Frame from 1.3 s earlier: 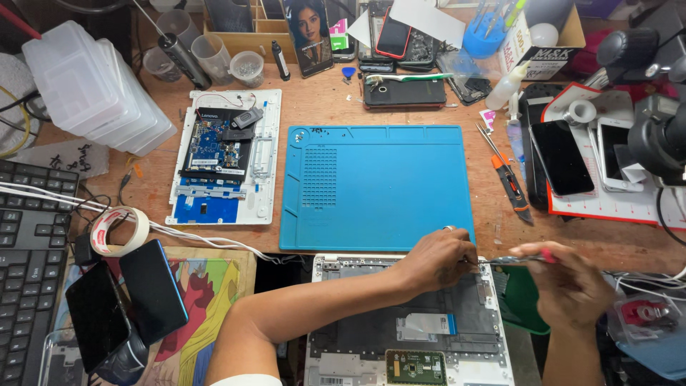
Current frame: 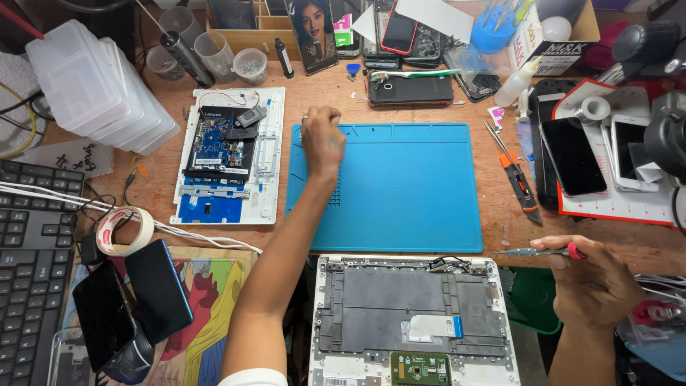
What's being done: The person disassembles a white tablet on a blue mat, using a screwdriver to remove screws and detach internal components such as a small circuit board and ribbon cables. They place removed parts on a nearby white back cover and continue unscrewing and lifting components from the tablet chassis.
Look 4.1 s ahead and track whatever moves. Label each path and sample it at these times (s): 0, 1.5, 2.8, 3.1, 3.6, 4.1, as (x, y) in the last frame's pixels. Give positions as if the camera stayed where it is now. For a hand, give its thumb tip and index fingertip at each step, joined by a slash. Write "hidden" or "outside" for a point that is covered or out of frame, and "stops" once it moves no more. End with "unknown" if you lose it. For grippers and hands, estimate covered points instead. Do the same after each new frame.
red-capped precision screwdriver: (544, 252) (495, 253) (488, 262) (492, 260) (500, 262) (498, 256)
left hand: (339, 120)/(340, 117) (465, 268)/(476, 260) (461, 267)/(475, 260) (471, 276)/(480, 269) (478, 273)/(479, 268) (476, 274)/(477, 269)
right hand: (556, 257)/(575, 241) (498, 258)/(508, 235) (486, 278)/(496, 252) (497, 266)/(503, 244) (492, 265)/(506, 245) (501, 265)/(509, 241)

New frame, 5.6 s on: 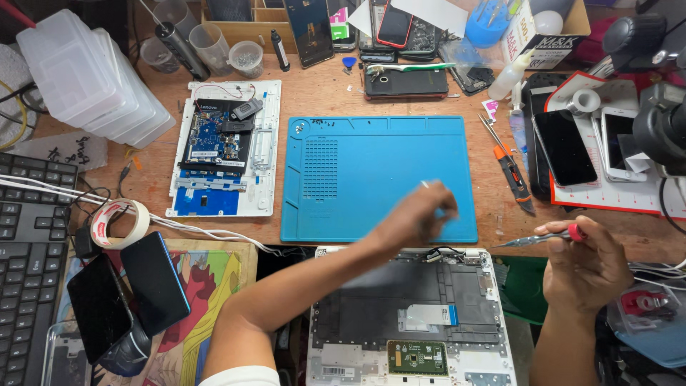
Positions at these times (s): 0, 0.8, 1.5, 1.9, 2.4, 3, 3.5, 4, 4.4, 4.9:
red-capped precision screwdriver: (544, 237) (540, 240) (507, 243) (503, 241) (498, 241) (502, 247) (500, 248) (505, 248) (502, 248) (498, 245)
left hand: (450, 217)/(453, 210) (359, 119)/(365, 119) (461, 256)/(476, 245) (465, 259)/(477, 249) (475, 265)/(478, 256) (471, 265)/(478, 259) (471, 263)/(469, 252) (476, 264)/(481, 253) (483, 264)/(487, 258) (484, 265)/(484, 257)
right hand: (552, 241)/(574, 228) (546, 242)/(565, 225) (511, 243)/(523, 224) (505, 245)/(517, 224) (488, 249)/(509, 225) (495, 257)/(509, 232) (493, 259)/(506, 234) (496, 257)/(514, 233) (502, 253)/(511, 229) (499, 252)/(504, 226)

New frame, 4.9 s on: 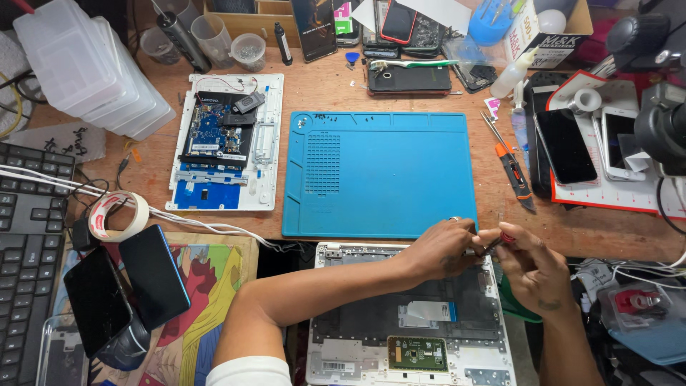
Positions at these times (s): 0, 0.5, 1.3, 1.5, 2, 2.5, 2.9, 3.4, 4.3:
red-capped precision screwdriver: (495, 243) (497, 246) (500, 243) (502, 244) (502, 244) (553, 239) (542, 238) (531, 238) (355, 242)
left hand: (481, 263)/(481, 255) (481, 263)/(479, 257) (482, 264)/(481, 255) (482, 264)/(479, 256) (478, 263)/(480, 255) (481, 250)/(476, 243) (394, 130)/(389, 130) (378, 119)/(375, 121) (314, 225)/(307, 225)
right hand: (496, 251)/(502, 225) (490, 261)/(505, 233) (503, 248)/(508, 226) (496, 253)/(508, 229) (503, 249)/(510, 227) (560, 241)/(586, 228) (548, 239)/(573, 225) (536, 240)/(558, 224) (360, 246)/(355, 227)

